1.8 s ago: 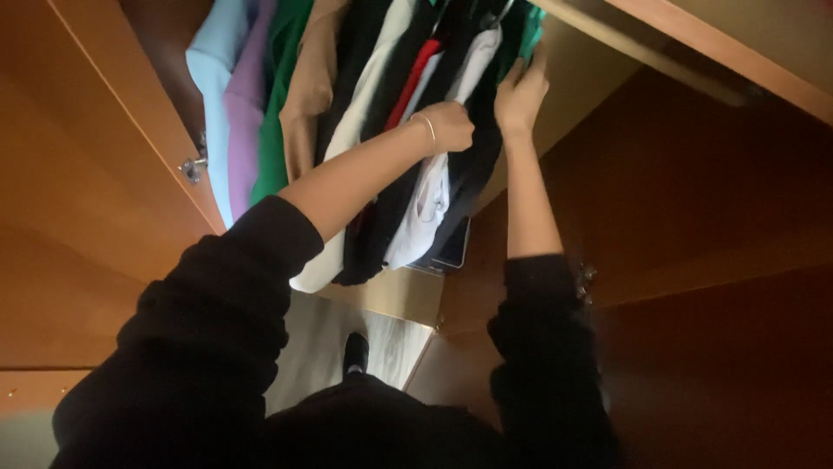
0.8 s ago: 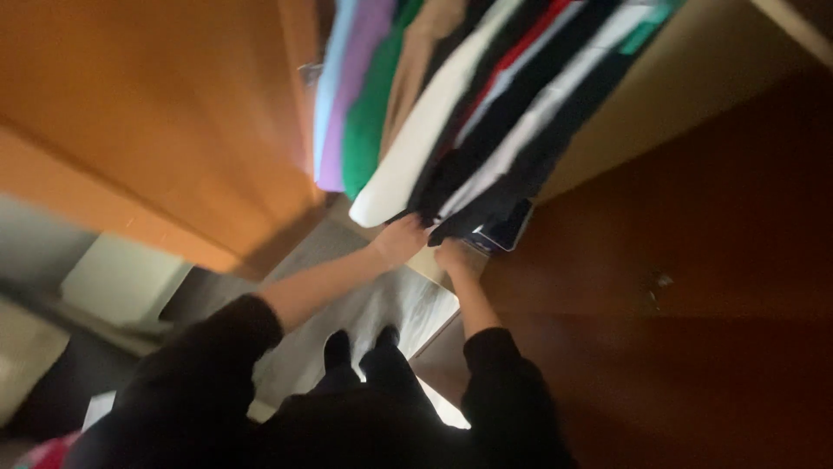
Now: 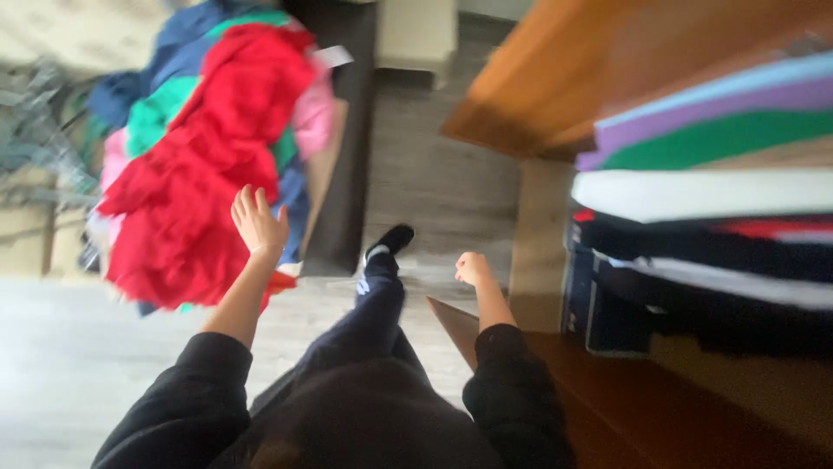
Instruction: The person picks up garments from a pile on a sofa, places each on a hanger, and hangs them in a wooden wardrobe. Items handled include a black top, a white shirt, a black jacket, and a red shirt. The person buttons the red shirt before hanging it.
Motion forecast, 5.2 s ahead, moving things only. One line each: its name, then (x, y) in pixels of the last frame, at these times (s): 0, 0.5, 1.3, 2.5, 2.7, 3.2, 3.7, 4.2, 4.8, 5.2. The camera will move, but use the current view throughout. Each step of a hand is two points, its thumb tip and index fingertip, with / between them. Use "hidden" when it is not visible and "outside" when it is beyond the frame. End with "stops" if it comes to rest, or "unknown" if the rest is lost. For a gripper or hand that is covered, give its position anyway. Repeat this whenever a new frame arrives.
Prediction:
red button-up shirt: (208, 169) (202, 178) (168, 197) outside outside outside outside outside outside outside
black plastic hanger: hidden (2, 226) (2, 226) (2, 226) (2, 226) (2, 226) (2, 226) (2, 226) outside outside
left hand: (283, 208)/(261, 190) (251, 234)/(242, 223) (131, 239)/(132, 250) outside outside outside outside outside outside outside
right hand: (457, 266)/(456, 267) (290, 191)/(297, 189) (167, 236)/(169, 230) outside outside outside outside (85, 216)/(86, 205) (28, 223)/(49, 220) outside

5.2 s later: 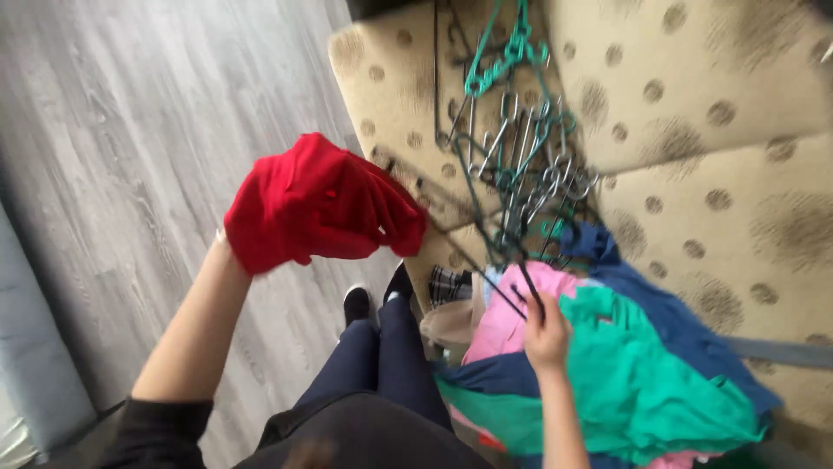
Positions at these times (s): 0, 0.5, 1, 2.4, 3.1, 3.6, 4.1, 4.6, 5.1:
red button-up shirt: (319, 206) (356, 202) (356, 198) (392, 149) (454, 237) (535, 442) outside outside outside
black plastic hanger: (469, 234) (465, 230) (466, 231) (467, 72) (583, 158) (691, 402) outside outside outside
left hand: (310, 196)/(293, 201) (365, 189)/(371, 176) (389, 154)/(372, 164) (313, 33)/(357, 9) (406, 75)/(437, 82) (613, 407)/(603, 369) outside outside outside/(401, 467)
right hand: (530, 293)/(527, 293) (534, 298)/(530, 297) (544, 279)/(512, 277) (583, 221)/(596, 197) (635, 351)/(733, 316) outside outside outside outside

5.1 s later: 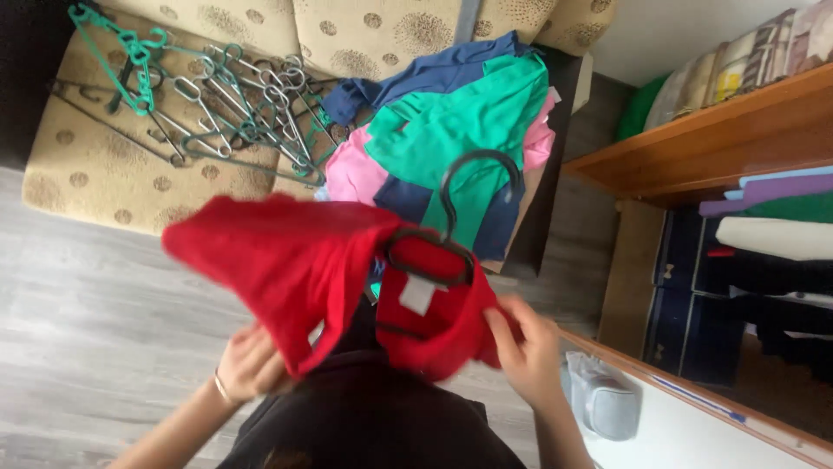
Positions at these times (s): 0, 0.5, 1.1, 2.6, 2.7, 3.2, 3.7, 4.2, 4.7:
red button-up shirt: (345, 280) (414, 198) (420, 187) (420, 179) stops
black plastic hanger: (427, 267) (480, 132) (475, 142) stops
left hand: (303, 374)/(297, 349) (419, 183)/(417, 182) (428, 190)/(427, 186) (426, 187)/(421, 184) (428, 191)/(421, 187) (428, 192)/(422, 191) stops
right hand: (487, 308)/(481, 315) (512, 155)/(513, 159) (461, 189)/(458, 174) (429, 193)/(434, 189) (429, 199)/(430, 195) (428, 194)/(431, 193) (429, 191)/(431, 189) stops

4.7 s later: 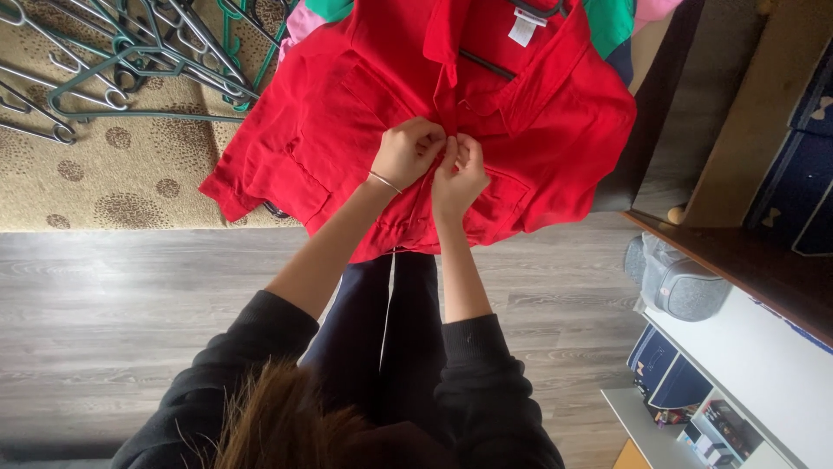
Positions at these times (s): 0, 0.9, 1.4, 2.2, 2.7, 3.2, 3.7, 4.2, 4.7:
red button-up shirt: (436, 124) (433, 126) (431, 132) outside outside outside outside outside outside
black plastic hanger: (526, 16) (526, 16) (524, 6) outside outside outside outside outside outside
left hand: (440, 142)/(443, 134) (439, 136)/(441, 132) (327, 153)/(323, 144) outside outside (762, 434)/(773, 408) outside outside outside
right hand: (451, 137)/(455, 135) (465, 135)/(473, 126) (562, 37)/(587, 37) outside outside outside outside outside outside

